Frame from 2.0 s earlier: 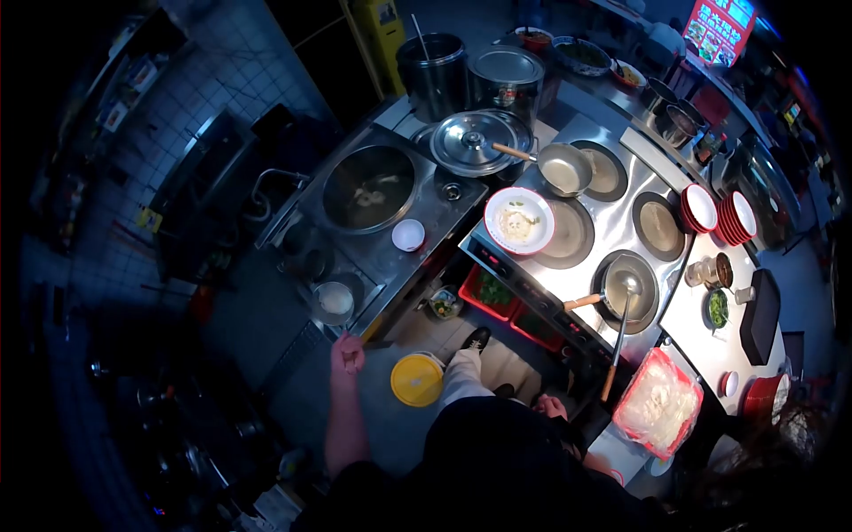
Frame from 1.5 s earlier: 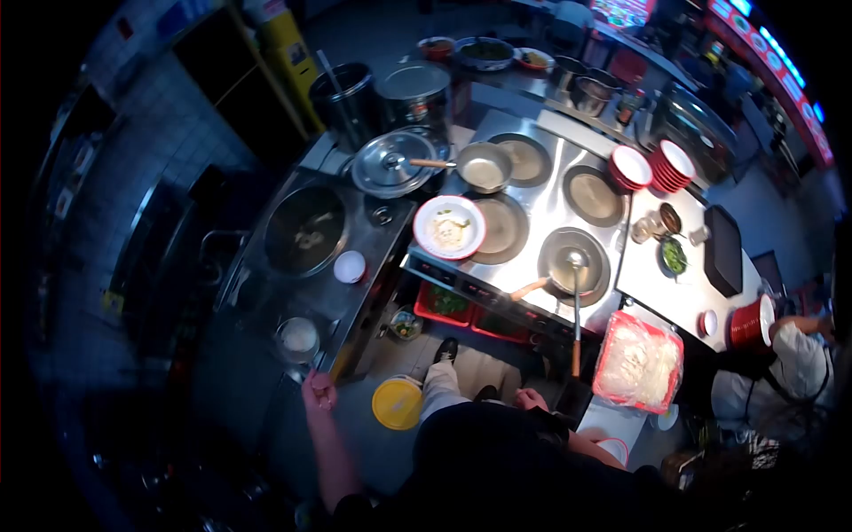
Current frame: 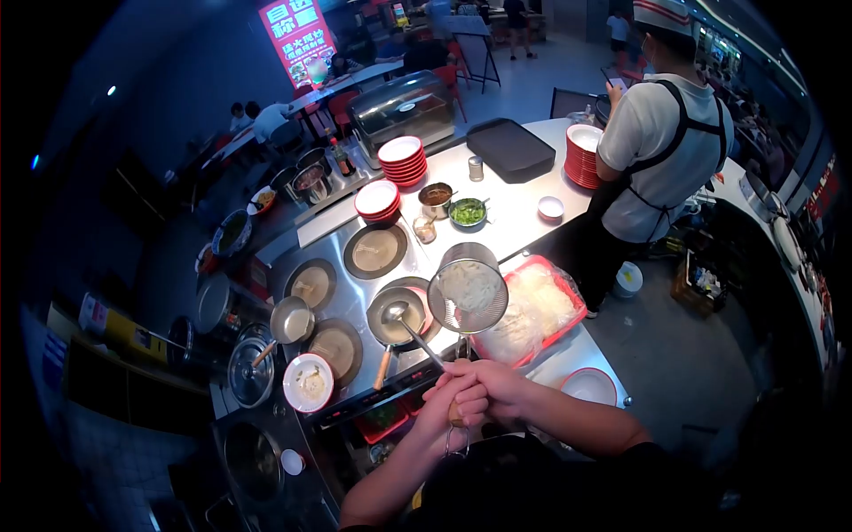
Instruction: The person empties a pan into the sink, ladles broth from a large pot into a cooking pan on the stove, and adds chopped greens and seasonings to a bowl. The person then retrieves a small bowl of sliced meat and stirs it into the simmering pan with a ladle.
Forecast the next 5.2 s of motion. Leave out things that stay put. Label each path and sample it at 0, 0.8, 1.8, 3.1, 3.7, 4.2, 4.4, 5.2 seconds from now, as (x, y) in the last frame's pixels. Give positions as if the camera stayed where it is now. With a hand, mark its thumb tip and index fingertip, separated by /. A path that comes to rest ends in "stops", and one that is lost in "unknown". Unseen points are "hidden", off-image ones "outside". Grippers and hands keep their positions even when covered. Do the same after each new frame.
mesh noodle strainer with wooden handle: (469, 293) (461, 231) (455, 220) (532, 275) (326, 369) (274, 518) outside outside
large red and white bowl: (377, 197) (377, 197) (363, 193) (418, 324) (385, 471) (406, 530) outside outside
left hand: (469, 372)/(462, 388) (363, 228)/(365, 235) (352, 205)/(355, 205) (384, 316)/(406, 315) (363, 488)/(374, 472) outside outside outside
right hand: (451, 367)/(443, 389) (496, 314)/(495, 322) (473, 303)/(471, 317) (548, 353)/(548, 365) (438, 400)/(452, 405) (336, 511)/(344, 510) (341, 528)/(346, 527) (344, 530)/(349, 528)

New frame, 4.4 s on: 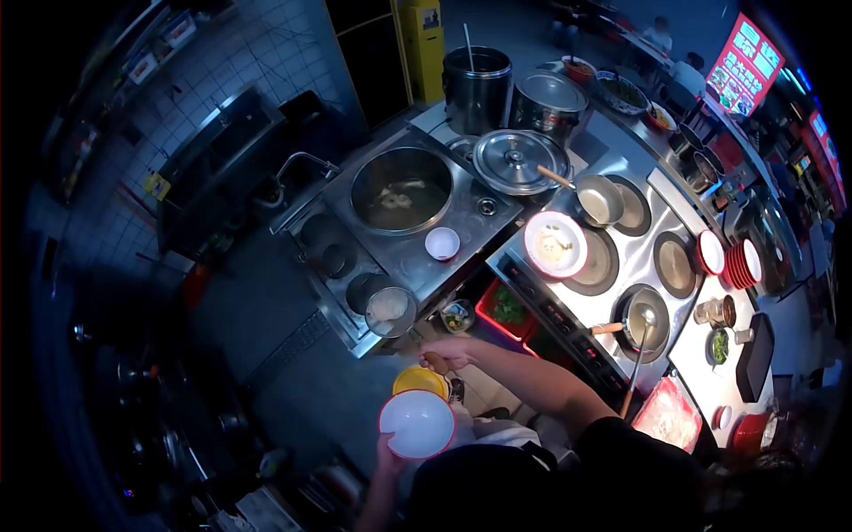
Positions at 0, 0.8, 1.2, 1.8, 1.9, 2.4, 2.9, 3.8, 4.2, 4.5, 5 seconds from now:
mesh noodle strainer with wooden handle: (389, 310) (362, 292) (364, 293) (367, 288) (374, 291) (387, 305) hidden hidden hidden hidden hidden
large red and white bowl: (415, 424) (379, 433) (381, 426) (387, 414) (397, 414) (492, 390) (516, 347) (675, 310) stops
left hand: (393, 432)/(405, 421) (360, 445)/(367, 435) (361, 439)/(369, 428) (365, 422)/(373, 409) (377, 420)/(386, 407) (465, 382)/(479, 378) (483, 336)/(482, 333) (656, 293)/(642, 286) stops
right hand: (416, 352)/(421, 358) (387, 335)/(392, 339) (386, 330)/(395, 339) (401, 320)/(408, 333) (418, 325)/(424, 334) (558, 424)/(550, 424) (735, 386)/(728, 389) (737, 330)/(733, 333) stops

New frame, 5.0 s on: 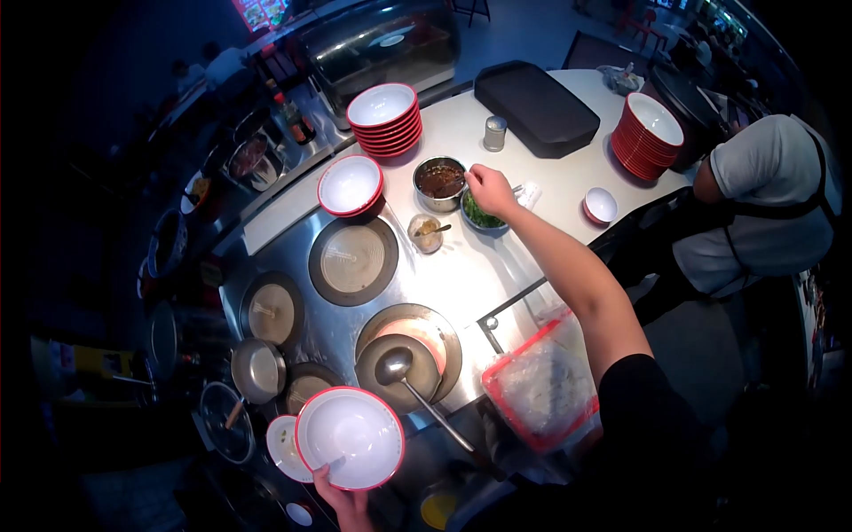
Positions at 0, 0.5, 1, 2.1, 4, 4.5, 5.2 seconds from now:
large red and white bowl: (350, 438) (354, 414) (359, 389) (388, 370) (386, 370) (386, 371) hidden
right hand: (468, 174)/(474, 181) (473, 177)/(477, 182) (488, 174)/(491, 183) (495, 175)/(500, 183) (471, 174)/(474, 181) (476, 170)/(480, 173) (480, 173)/(484, 181)

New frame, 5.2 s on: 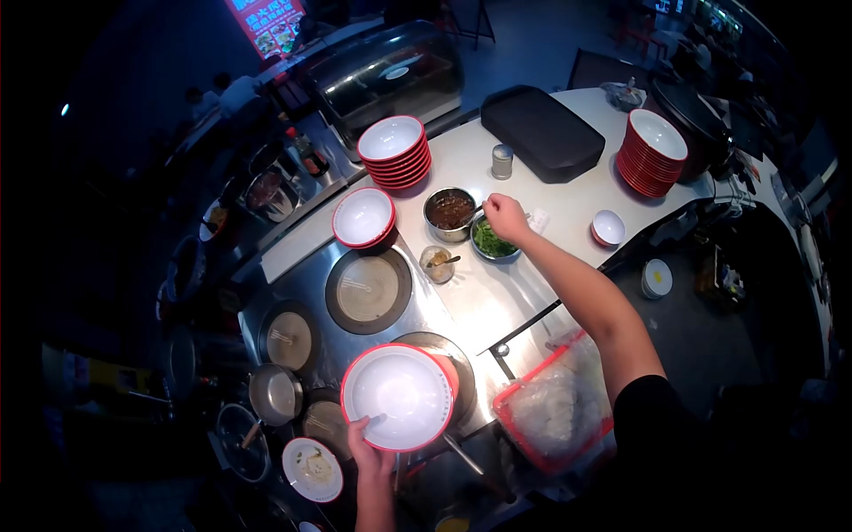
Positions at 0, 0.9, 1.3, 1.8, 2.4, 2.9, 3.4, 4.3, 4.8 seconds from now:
large red and white bowl: hidden (394, 399) (394, 400) (397, 398) (417, 326) (425, 293) (409, 305) (392, 376) (403, 381)
long thin metal sauce spoon: (473, 214) (470, 221) (472, 212) (472, 214) (477, 186) (460, 278) (446, 284) (470, 220) (474, 221)
right hand: (486, 203)/(491, 211) (481, 212)/(485, 216) (486, 206)/(492, 212) (494, 205)/(497, 213) (517, 178)/(514, 192) (511, 282)/(516, 278) (500, 285)/(507, 284) (481, 204)/(481, 217) (528, 215)/(545, 215)

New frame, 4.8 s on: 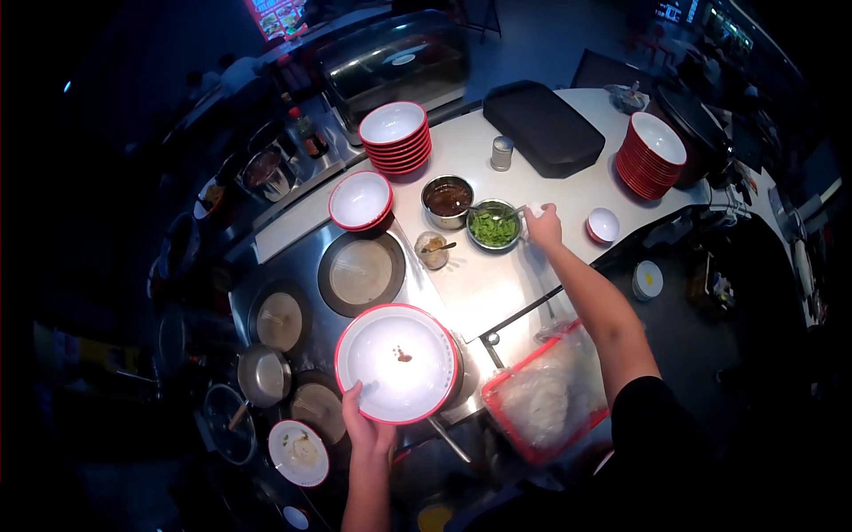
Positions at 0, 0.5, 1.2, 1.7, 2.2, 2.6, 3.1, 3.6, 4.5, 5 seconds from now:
large red and white bowl: (395, 363) (419, 354) hidden hidden (441, 337) (448, 326) (469, 293) (470, 290) (447, 311) (436, 323)
metal herb spoon: (511, 214) (507, 218) (519, 218) (511, 229) (508, 230) (511, 229) (521, 214) (507, 255) (513, 225) (513, 225)
left hand: (356, 384)/(372, 363) (381, 371)/(395, 353) unknown
right hand: (525, 207)/(542, 208) (518, 208)/(521, 212) (524, 215)/(529, 214) (526, 220)/(524, 226) (520, 226)/(518, 230) (528, 227)/(526, 230) (547, 208)/(547, 211) (536, 249)/(539, 249) (510, 185)/(529, 177) (489, 154)/(511, 129)

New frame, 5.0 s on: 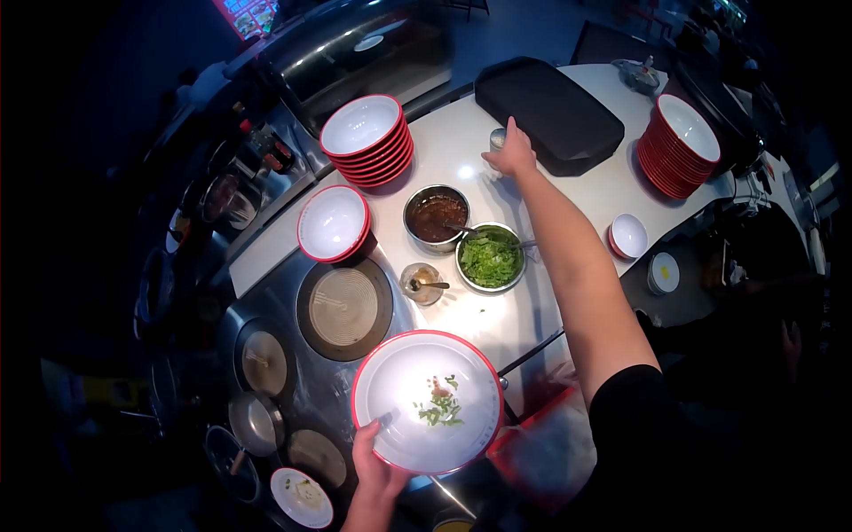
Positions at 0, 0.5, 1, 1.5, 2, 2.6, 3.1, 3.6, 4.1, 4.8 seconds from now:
large red and white bowl: (427, 402) (417, 403) (397, 423) (399, 506) outside outside outside outside stops
metal seasoning shaker: (499, 145) (508, 175) (500, 217) outside outside outside outside outside outside outside
left hand: (371, 421)/(395, 396) (362, 427)/(387, 398) (350, 451)/(367, 418) (354, 527)/(370, 493) outside outside unknown
right hand: (486, 153)/(512, 119) (490, 178)/(528, 151) (500, 238)/(493, 196) outside/(430, 507) outside outside outside outside outside outside

